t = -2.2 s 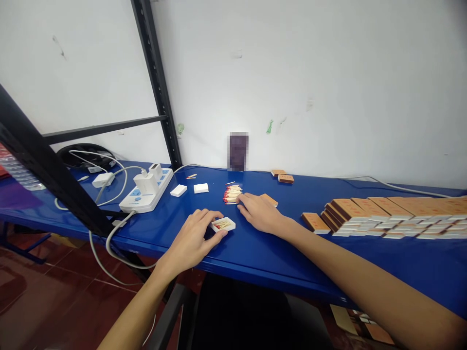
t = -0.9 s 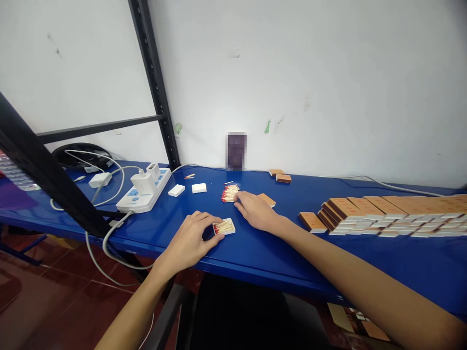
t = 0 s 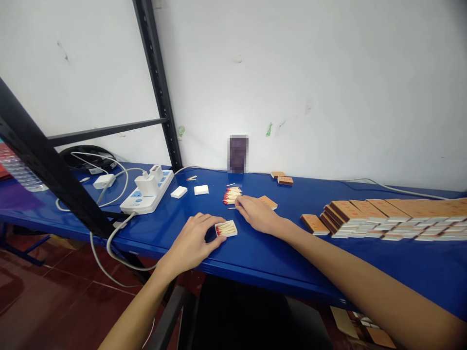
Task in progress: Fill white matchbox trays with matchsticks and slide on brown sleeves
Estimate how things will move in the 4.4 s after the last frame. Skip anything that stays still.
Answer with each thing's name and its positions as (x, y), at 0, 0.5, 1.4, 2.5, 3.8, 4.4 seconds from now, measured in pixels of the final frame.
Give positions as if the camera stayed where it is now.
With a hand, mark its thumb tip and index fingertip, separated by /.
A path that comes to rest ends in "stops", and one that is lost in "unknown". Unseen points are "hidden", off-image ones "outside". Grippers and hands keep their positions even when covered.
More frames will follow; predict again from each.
left hand: (225, 236)/(228, 222) (223, 234)/(224, 210) (223, 234)/(223, 205) (224, 234)/(227, 219) (224, 234)/(225, 228) (224, 235)/(228, 224)
right hand: (237, 205)/(237, 210) (234, 209)/(231, 210) (232, 217)/(231, 220) (237, 208)/(236, 208) (238, 207)/(238, 212) (240, 211)/(238, 213)

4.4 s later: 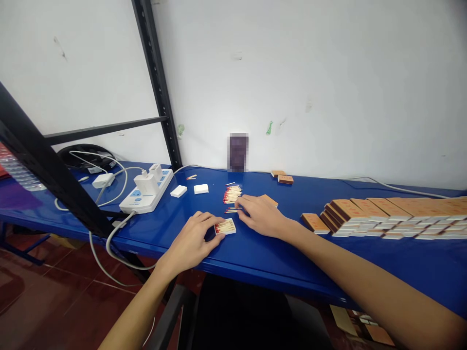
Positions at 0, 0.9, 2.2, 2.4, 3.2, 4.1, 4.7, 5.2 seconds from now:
left hand: (224, 234)/(228, 223) (222, 233)/(224, 207) (223, 233)/(225, 211) (223, 233)/(228, 223) (224, 233)/(228, 225) (222, 233)/(222, 224) (223, 233)/(227, 224) (221, 232)/(222, 208)
right hand: (240, 210)/(238, 212) (235, 212)/(236, 216) (230, 217)/(230, 220) (236, 213)/(235, 214) (240, 204)/(240, 204) (232, 221)/(234, 224) (236, 204)/(237, 205) (237, 206)/(238, 210)

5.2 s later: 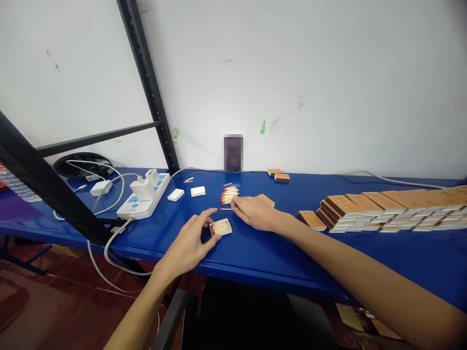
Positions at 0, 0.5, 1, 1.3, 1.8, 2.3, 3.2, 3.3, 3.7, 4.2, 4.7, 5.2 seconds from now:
red-tipped matchstick: (227, 209) (227, 225) (223, 223) hidden hidden hidden hidden hidden hidden hidden hidden hidden
left hand: (218, 234)/(218, 210) (220, 235)/(224, 222) (220, 236)/(224, 222) (219, 235)/(224, 223) (220, 235)/(223, 222) (218, 235)/(218, 206) (221, 238)/(231, 221) (221, 238)/(231, 222) (220, 237)/(227, 220) (219, 236)/(226, 216) (217, 233)/(220, 210) (217, 233)/(219, 208)
right hand: (233, 208)/(236, 212) (232, 210)/(233, 214) (230, 223)/(232, 227) (229, 224)/(230, 229) (235, 203)/(237, 207) (231, 213)/(232, 218) (235, 205)/(235, 207) (235, 205)/(235, 208) (235, 206)/(234, 208) (234, 206)/(232, 207) (233, 205)/(233, 209) (230, 210)/(231, 213)

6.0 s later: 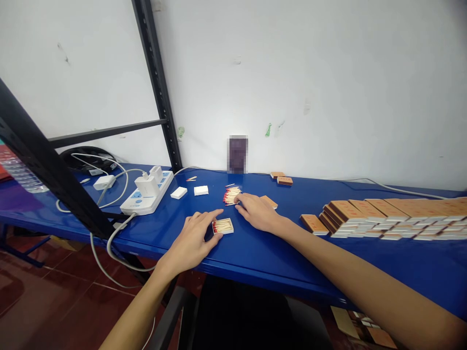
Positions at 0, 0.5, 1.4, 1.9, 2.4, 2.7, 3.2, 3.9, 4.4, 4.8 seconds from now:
brown matchbox sleeve: (269, 202) (269, 202) (269, 202) (269, 202) (259, 210) (253, 216) (241, 226) (231, 229) (227, 236) (229, 240)
right hand: (237, 205)/(235, 205) (233, 211)/(232, 214) (234, 206)/(234, 210) (227, 222)/(228, 225) (244, 198)/(244, 201) (260, 200)/(260, 194) (242, 234)/(230, 218) (229, 241)/(223, 227) (231, 246)/(215, 236) (229, 249)/(221, 240)

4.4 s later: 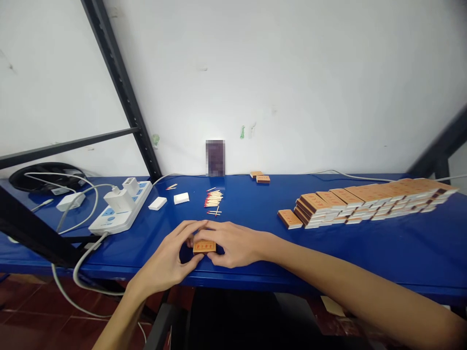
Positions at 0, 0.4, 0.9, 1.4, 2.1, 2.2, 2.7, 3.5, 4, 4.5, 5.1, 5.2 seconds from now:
brown matchbox sleeve: (205, 246) (208, 249) (273, 197) (290, 216) stops
white matchbox tray: (181, 198) (181, 198) (181, 198) (183, 203) (205, 246) (206, 248) (206, 247) (205, 244) (203, 239) (204, 238) (203, 234) (202, 233)
left hand: (201, 250)/(208, 221) (200, 244)/(204, 221) (194, 205)/(194, 192) (189, 205)/(193, 200) (216, 260)/(221, 237) (213, 259)/(216, 242) (204, 245)/(207, 232) (206, 244)/(203, 235) (206, 244)/(206, 236) (208, 246)/(205, 231) (203, 240)/(203, 217) (203, 239)/(202, 215)
right hand: (212, 255)/(194, 247) (210, 259)/(202, 250) (270, 202)/(267, 200) (280, 211)/(285, 210) (258, 214)/(256, 208) (244, 215)/(239, 210) (222, 210)/(223, 213) (219, 217)/(216, 216) (217, 215)/(217, 218) (220, 217)/(222, 218) (217, 218)/(218, 219) (213, 219)/(213, 220)

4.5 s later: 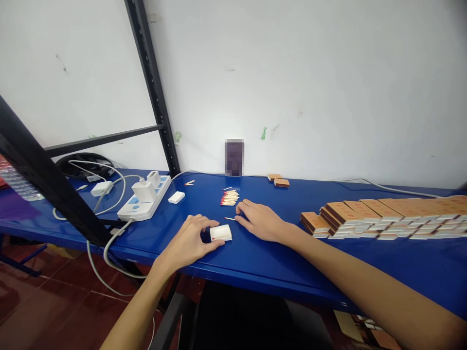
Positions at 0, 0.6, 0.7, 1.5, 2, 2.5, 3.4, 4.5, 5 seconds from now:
white matchbox tray: (221, 233) (220, 230) (219, 228) (217, 228) (217, 226) (215, 228) (217, 226) stops
left hand: (224, 242)/(221, 227) (220, 235)/(220, 213) (220, 235)/(220, 212) (216, 234)/(223, 216) (221, 232)/(219, 215) (219, 231)/(217, 209) (215, 232)/(220, 212) (220, 235)/(217, 220) (217, 230)/(225, 216)
right hand: (236, 215)/(238, 216) (234, 216)/(234, 217) (230, 217)/(230, 218) (235, 208)/(237, 212) (229, 214)/(228, 215) (227, 209)/(227, 213) (231, 204)/(232, 208) stops

